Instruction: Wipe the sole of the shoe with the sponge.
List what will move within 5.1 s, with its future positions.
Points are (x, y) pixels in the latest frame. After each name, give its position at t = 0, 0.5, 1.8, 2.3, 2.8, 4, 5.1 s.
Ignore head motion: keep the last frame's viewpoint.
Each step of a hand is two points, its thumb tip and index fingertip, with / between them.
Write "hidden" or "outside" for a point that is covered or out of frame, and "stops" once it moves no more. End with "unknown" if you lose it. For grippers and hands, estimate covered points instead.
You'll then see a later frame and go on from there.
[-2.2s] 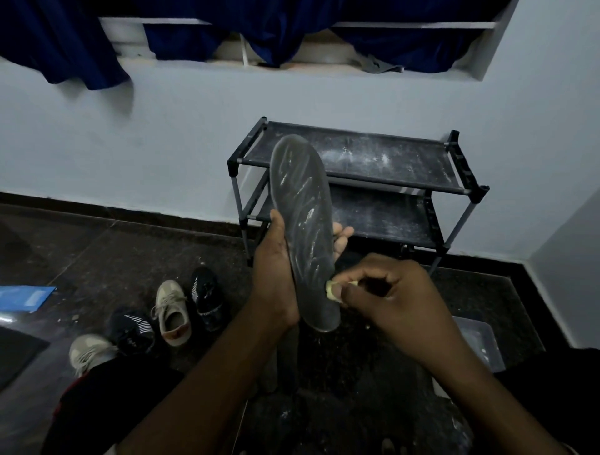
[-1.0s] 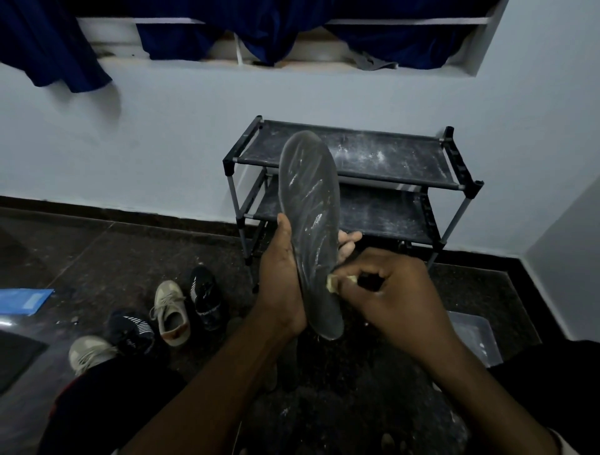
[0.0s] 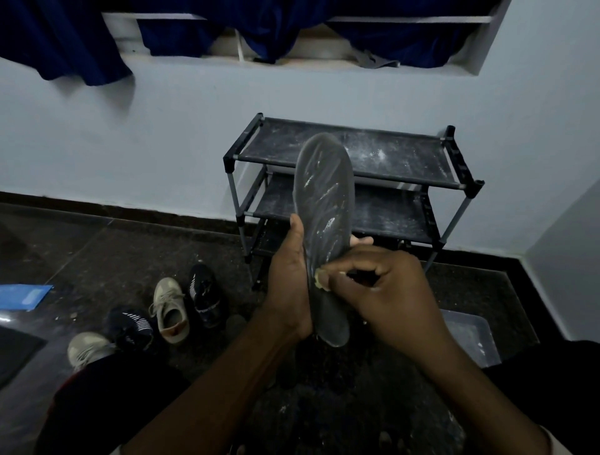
grey shoe insole: (326, 238) (327, 240) (318, 238) (313, 253) (319, 256) (323, 257) (332, 263)
small yellow sponge: (322, 279) (321, 294) (328, 293) (327, 288) (319, 292) (337, 285) (341, 267)
left hand: (296, 217)/(360, 236) (296, 219)/(350, 238) (288, 218)/(342, 233) (280, 213)/(341, 227) (288, 217)/(352, 238) (293, 216)/(354, 237) (304, 222)/(362, 234)
right hand: (326, 277)/(321, 275) (325, 287)/(320, 284) (329, 288)/(327, 285) (327, 284)/(327, 282) (322, 292)/(318, 288) (340, 283)/(342, 290) (347, 267)/(343, 268)

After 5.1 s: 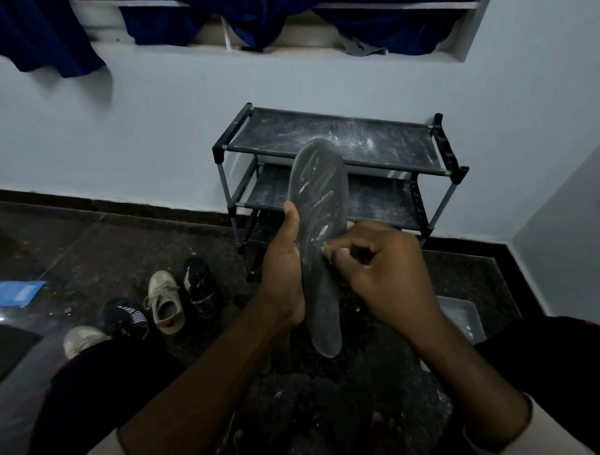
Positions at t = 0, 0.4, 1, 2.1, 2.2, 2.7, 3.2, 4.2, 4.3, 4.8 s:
grey shoe insole: (318, 246) (317, 245) (312, 244) (325, 254) (323, 249) (319, 253) (327, 267) (329, 262) (333, 274) (328, 263)
small yellow sponge: (326, 250) (327, 262) (326, 258) (322, 251) (316, 259) (313, 278) (328, 255) (341, 256) (334, 253) (347, 258)
left hand: (289, 207)/(346, 218) (289, 207)/(349, 221) (285, 207)/(338, 217) (297, 212)/(342, 221) (288, 211)/(340, 220) (292, 212)/(345, 226) (300, 217)/(350, 225) (300, 218)/(344, 225) (307, 224)/(353, 234) (298, 219)/(345, 226)
right hand: (332, 250)/(328, 250) (329, 258)/(325, 258) (327, 264)/(322, 255) (321, 256)/(317, 244) (315, 268)/(309, 254) (317, 280)/(308, 269) (325, 258)/(321, 249) (334, 256)/(334, 258) (330, 254)/(327, 255) (340, 261)/(338, 258)

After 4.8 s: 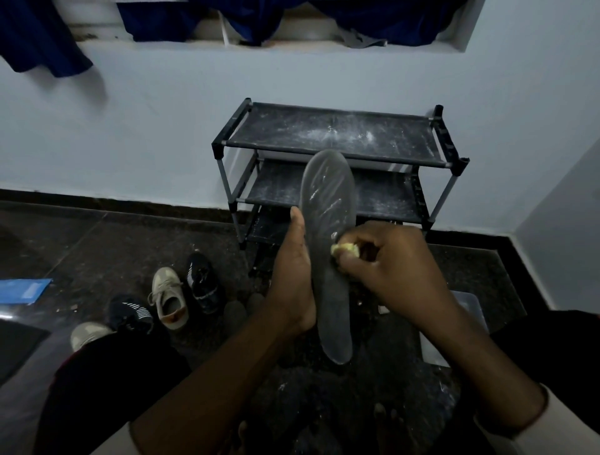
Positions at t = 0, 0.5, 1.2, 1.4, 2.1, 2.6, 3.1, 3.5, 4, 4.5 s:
grey shoe insole: (327, 255) (329, 262) (330, 254) (337, 257) (338, 260) (345, 260) (341, 265) (341, 262) (349, 270) (350, 270)
small yellow sponge: (345, 250) (339, 247) (353, 242) (355, 238) (350, 234) (366, 230) (345, 241) (346, 244) (338, 239) (339, 240)
left hand: (297, 212)/(343, 219) (304, 217)/(350, 223) (346, 270)/(348, 230) (351, 273)/(357, 240) (357, 273)/(359, 236) (357, 267)/(358, 238) (360, 271)/(366, 247) (358, 269)/(364, 247) (366, 274)/(375, 252) (363, 282)/(368, 239)
right hand: (339, 253)/(337, 250) (336, 250)/(331, 250) (355, 254)/(345, 231) (360, 244)/(354, 230) (353, 237)/(349, 232) (367, 230)/(363, 230) (349, 244)/(343, 241) (352, 246)/(345, 237) (343, 244)/(337, 234) (347, 242)/(338, 234)

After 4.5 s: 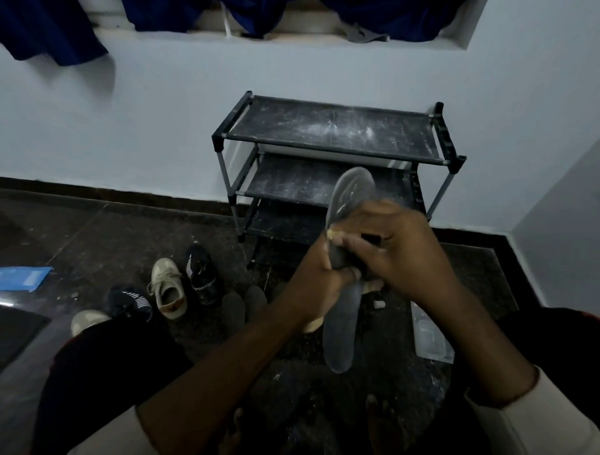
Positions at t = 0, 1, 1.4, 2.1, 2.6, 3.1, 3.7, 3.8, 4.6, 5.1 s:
grey shoe insole: (344, 263) (350, 271) (347, 266) (334, 265) (340, 268) (341, 273) (350, 276) (348, 274) (352, 279) (353, 285)
small yellow sponge: (333, 234) (337, 230) (340, 228) (348, 233) (364, 218) (347, 225) (359, 215) (344, 230) (352, 222) (338, 232)
left hand: (356, 275)/(362, 233) (359, 275)/(365, 220) (358, 275)/(360, 217) (348, 261)/(356, 242) (352, 262)/(359, 236) (351, 258)/(360, 239) (359, 265)/(363, 232) (355, 256)/(364, 234) (361, 267)/(369, 235) (364, 271)/(366, 234)
right hand: (340, 235)/(332, 228) (345, 231)/(334, 222) (348, 227)/(339, 219) (348, 236)/(344, 228) (364, 215)/(364, 213) (352, 226)/(347, 222) (364, 215)/(360, 209) (351, 230)/(345, 223) (356, 220)/(352, 213) (344, 234)/(339, 223)

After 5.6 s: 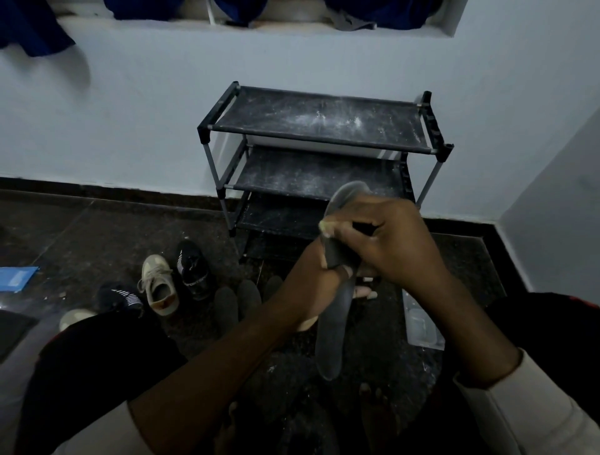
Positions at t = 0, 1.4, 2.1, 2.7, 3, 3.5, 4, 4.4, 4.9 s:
small yellow sponge: (326, 227) (320, 226) (331, 223) (333, 222) (334, 221) (348, 203) (344, 216) (362, 201) (350, 203)
left hand: (356, 265)/(359, 231) (355, 259)/(361, 242) (363, 250)/(367, 226) (357, 249)/(363, 241) (362, 258)/(362, 228) (369, 265)/(363, 223) (364, 257)/(360, 221) (367, 263)/(363, 227) (370, 267)/(362, 220)
right hand: (335, 224)/(326, 216) (323, 225)/(319, 221) (333, 218)/(329, 213) (333, 220)/(331, 214) (335, 218)/(331, 214) (350, 200)/(347, 196) (345, 213)/(342, 209) (363, 195)/(362, 193) (354, 198)/(350, 195)

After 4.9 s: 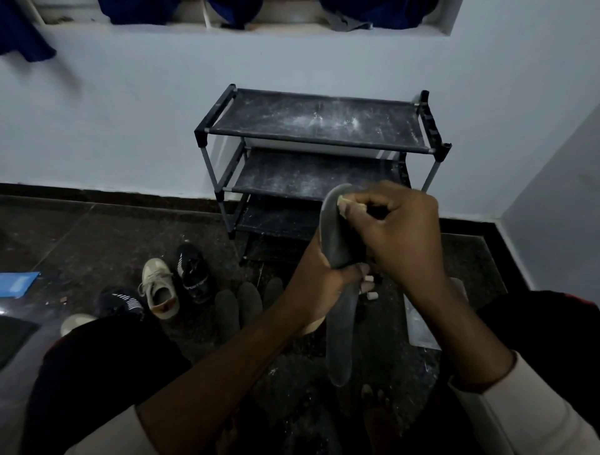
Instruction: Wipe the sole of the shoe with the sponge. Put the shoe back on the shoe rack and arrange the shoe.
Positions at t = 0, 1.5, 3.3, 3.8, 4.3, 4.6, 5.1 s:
grey shoe insole: (345, 284) (340, 286) (295, 288) (294, 301) (294, 311) stops
small yellow sponge: (346, 205) (364, 192) (307, 291) (303, 306) (300, 317) (301, 315) (349, 296)
left hand: (368, 269)/(358, 222) (364, 271)/(356, 230) (289, 286)/(288, 283) unknown
right hand: (349, 200)/(346, 197) (365, 189)/(363, 186) (310, 290)/(311, 292) unknown

